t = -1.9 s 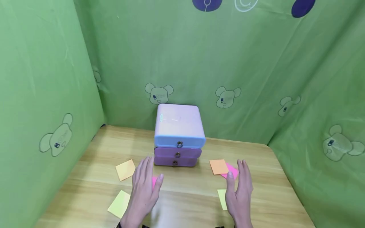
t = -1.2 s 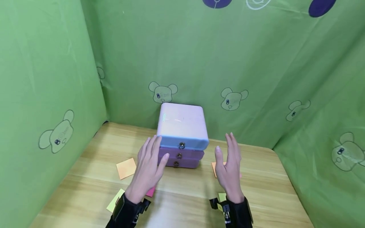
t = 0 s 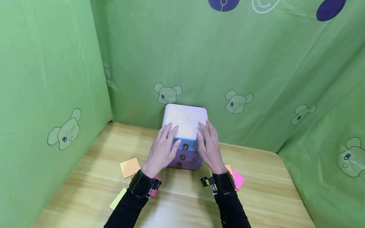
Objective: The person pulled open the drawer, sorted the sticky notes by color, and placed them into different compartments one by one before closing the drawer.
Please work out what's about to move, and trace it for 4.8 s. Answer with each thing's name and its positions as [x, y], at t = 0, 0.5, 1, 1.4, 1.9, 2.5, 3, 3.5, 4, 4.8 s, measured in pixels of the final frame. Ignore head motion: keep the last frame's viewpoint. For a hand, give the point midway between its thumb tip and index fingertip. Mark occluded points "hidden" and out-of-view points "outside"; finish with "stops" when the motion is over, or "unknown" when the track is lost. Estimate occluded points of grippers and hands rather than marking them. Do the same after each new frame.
blue drawer: [186, 144] [187, 145] [187, 146] [188, 146] [189, 145] [190, 146] [191, 146] [192, 146] stops
left hand: [187, 133] [188, 137] [189, 138] [189, 138] [192, 139] [193, 140] [194, 141] [194, 143] stops

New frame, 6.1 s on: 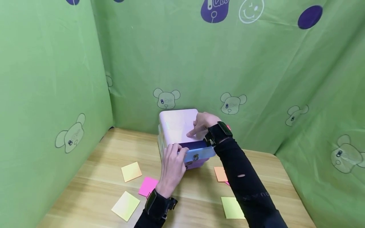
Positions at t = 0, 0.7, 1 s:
left hand: [196, 151] [198, 157] [199, 160]

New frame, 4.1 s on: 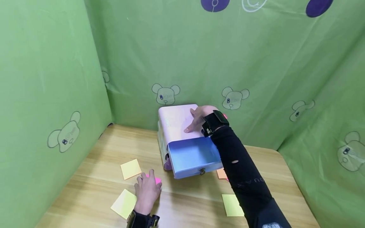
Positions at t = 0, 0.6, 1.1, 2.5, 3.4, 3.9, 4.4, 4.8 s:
pink sticky note pad: [156, 181] [159, 180] [157, 183] [158, 188] [158, 193] [157, 192] [153, 174] [147, 162]
left hand: [167, 177] [167, 180] [163, 180] [168, 181] [163, 178] [164, 174] [160, 166] [154, 159]

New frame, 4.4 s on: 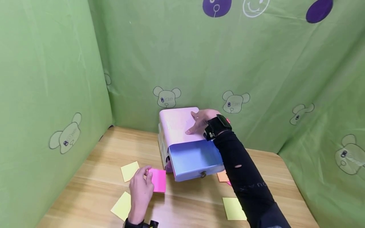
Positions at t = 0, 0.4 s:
pink sticky note pad: [157, 181] [154, 171]
left hand: [161, 169] [155, 162]

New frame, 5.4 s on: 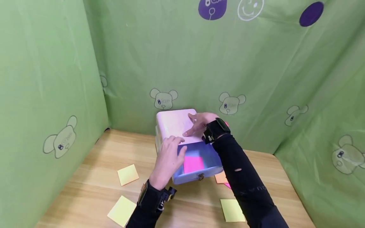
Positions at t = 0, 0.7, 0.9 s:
left hand: [194, 143] [187, 136] [187, 137]

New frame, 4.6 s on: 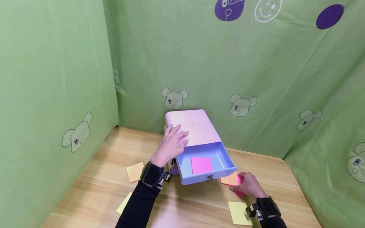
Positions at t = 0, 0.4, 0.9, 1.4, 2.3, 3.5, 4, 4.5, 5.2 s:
pink sticky note pad: [240, 183] [240, 183] [239, 184] [238, 187] [238, 190] [242, 190] [244, 190] [248, 173] [246, 153]
right hand: [241, 183] [241, 184] [238, 182] [239, 180] [242, 184] [248, 182] [252, 181] [258, 166] [259, 150]

